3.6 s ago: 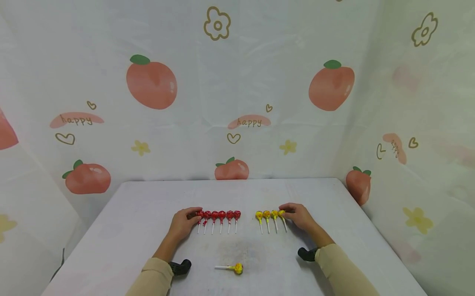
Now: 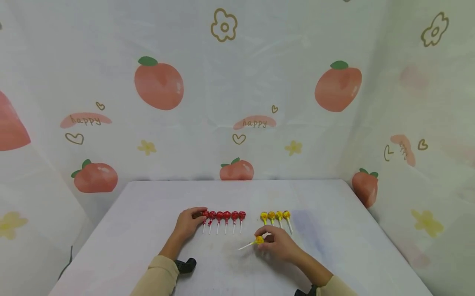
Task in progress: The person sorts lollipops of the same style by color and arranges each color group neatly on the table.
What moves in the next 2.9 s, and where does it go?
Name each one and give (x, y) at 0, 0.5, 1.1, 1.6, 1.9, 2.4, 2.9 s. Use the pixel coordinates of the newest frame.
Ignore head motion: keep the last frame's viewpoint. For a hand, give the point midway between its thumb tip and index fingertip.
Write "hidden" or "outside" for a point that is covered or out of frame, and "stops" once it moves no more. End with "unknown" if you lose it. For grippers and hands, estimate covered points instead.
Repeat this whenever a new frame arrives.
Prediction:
yellow lollipop: (258, 241) (281, 209) (293, 200) (294, 213) (294, 216) (293, 215) hidden
right hand: (255, 243) (276, 210) (290, 199) (292, 212) stops

